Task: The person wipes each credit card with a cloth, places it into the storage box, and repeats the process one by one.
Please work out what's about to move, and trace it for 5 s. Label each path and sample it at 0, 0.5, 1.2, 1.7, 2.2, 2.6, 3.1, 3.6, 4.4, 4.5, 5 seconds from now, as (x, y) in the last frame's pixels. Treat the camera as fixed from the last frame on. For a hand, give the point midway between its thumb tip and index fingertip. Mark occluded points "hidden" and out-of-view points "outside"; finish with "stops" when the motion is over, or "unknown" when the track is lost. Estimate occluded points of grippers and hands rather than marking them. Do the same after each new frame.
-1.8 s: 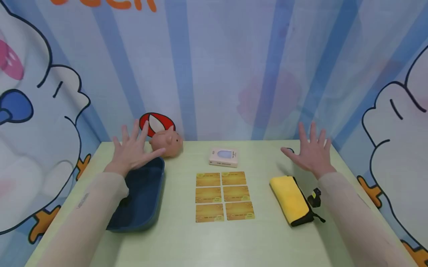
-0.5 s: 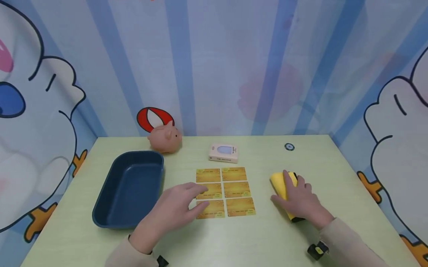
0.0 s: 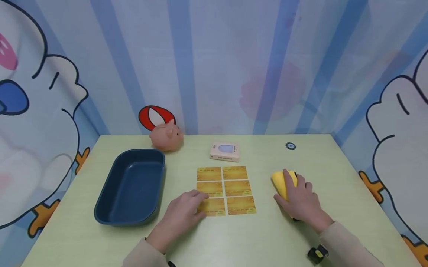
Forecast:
yellow cloth with black trim: (288, 192) (287, 192) (286, 192) (286, 191) (285, 191) (285, 191) (284, 189) (272, 181) (237, 176) (234, 178) (231, 179)
gold credit card: (212, 207) (212, 207) (212, 207) (212, 207) (211, 209) (211, 210) (210, 204) (214, 190) (220, 185) (221, 186) (214, 183)
left hand: (207, 201) (205, 202) (204, 204) (205, 203) (205, 203) (205, 202) (205, 196) (208, 185) (224, 177) (227, 176) (225, 171)
right hand: (274, 180) (274, 180) (273, 182) (273, 182) (274, 181) (273, 181) (272, 179) (261, 172) (231, 173) (229, 175) (223, 176)

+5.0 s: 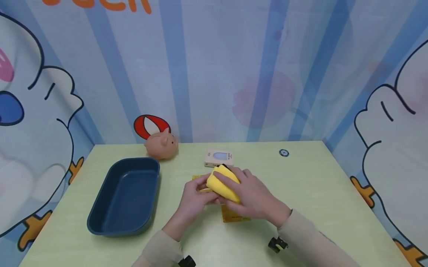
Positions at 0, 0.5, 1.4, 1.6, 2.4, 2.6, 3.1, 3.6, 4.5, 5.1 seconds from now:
yellow cloth with black trim: (225, 185) (225, 183) (228, 180) (232, 178) (251, 172) (252, 171) (251, 171) (242, 171) (222, 180) (232, 176)
gold credit card: (208, 190) (207, 188) (211, 183) (213, 182) (213, 179) (214, 182) (216, 180) (218, 178) (215, 177) (213, 176)
left hand: (219, 178) (218, 176) (214, 176) (212, 174) (206, 174) (206, 177) (208, 178) (211, 176) (214, 172) (211, 171)
right hand: (217, 182) (217, 182) (221, 178) (224, 176) (242, 169) (243, 167) (241, 167) (234, 167) (215, 179) (225, 175)

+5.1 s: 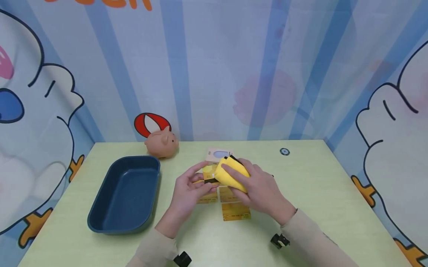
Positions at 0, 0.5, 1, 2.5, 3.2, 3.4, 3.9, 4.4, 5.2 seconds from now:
yellow cloth with black trim: (232, 175) (239, 170) (250, 169) (259, 175) (258, 176) stops
gold credit card: (213, 174) (211, 174) (200, 176) (138, 175) (141, 179) (143, 180) stops
left hand: (211, 169) (203, 169) (192, 170) (137, 168) (141, 171) (139, 170) (145, 165) (175, 163) (204, 184)
right hand: (225, 174) (231, 168) (240, 166) (249, 172) stops

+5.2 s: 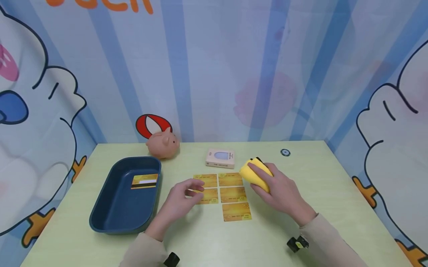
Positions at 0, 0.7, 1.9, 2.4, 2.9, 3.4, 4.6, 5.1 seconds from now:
yellow cloth with black trim: (256, 175) (255, 177) (254, 176) (253, 176) (251, 176) (243, 174) (219, 179) (219, 177)
gold credit card: (206, 197) (206, 197) (205, 198) (205, 197) (203, 192) (209, 185) hidden (200, 180)
left hand: (204, 185) (201, 189) (202, 194) (201, 190) (199, 184) (203, 178) (216, 173) (214, 169)
right hand: (247, 172) (246, 174) (244, 173) (243, 173) (242, 173) (235, 171) (211, 179) (213, 176)

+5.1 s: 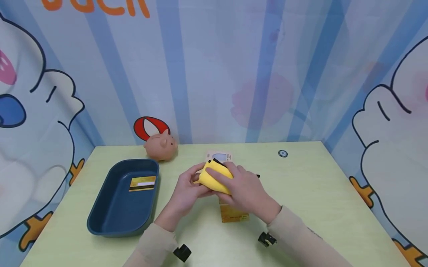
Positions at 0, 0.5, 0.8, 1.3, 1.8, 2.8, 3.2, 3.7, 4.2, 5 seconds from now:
yellow cloth with black trim: (217, 178) (225, 177) (228, 177) (236, 173) (245, 171) (250, 169) (249, 171) (247, 173) (235, 176) (216, 181)
gold credit card: (197, 182) (208, 177) (208, 177) (208, 174) (210, 178) (201, 181) (213, 178) (212, 177) (215, 181) hidden
left hand: (211, 170) (208, 171) (205, 170) (203, 169) (203, 170) (204, 177) (206, 177) (207, 176) (209, 175) (215, 179)
right hand: (211, 178) (219, 178) (222, 176) (229, 173) (236, 170) (241, 168) (240, 168) (238, 170) (227, 174) (212, 179)

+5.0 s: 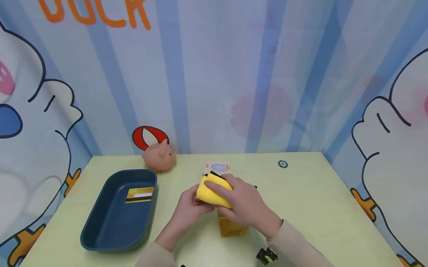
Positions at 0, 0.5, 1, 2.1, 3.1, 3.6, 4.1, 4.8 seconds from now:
yellow cloth with black trim: (215, 191) (209, 194) (210, 194) (224, 185) (247, 185) (251, 185) (256, 187) (257, 188)
gold credit card: hidden hidden hidden (197, 184) (149, 177) (134, 186) (139, 192) (139, 193)
left hand: (214, 189) (212, 188) (205, 185) (191, 177) (145, 173) (132, 180) (136, 186) (138, 186)
right hand: (211, 189) (206, 193) (206, 193) (219, 185) (239, 182) (243, 183) (247, 185) (248, 185)

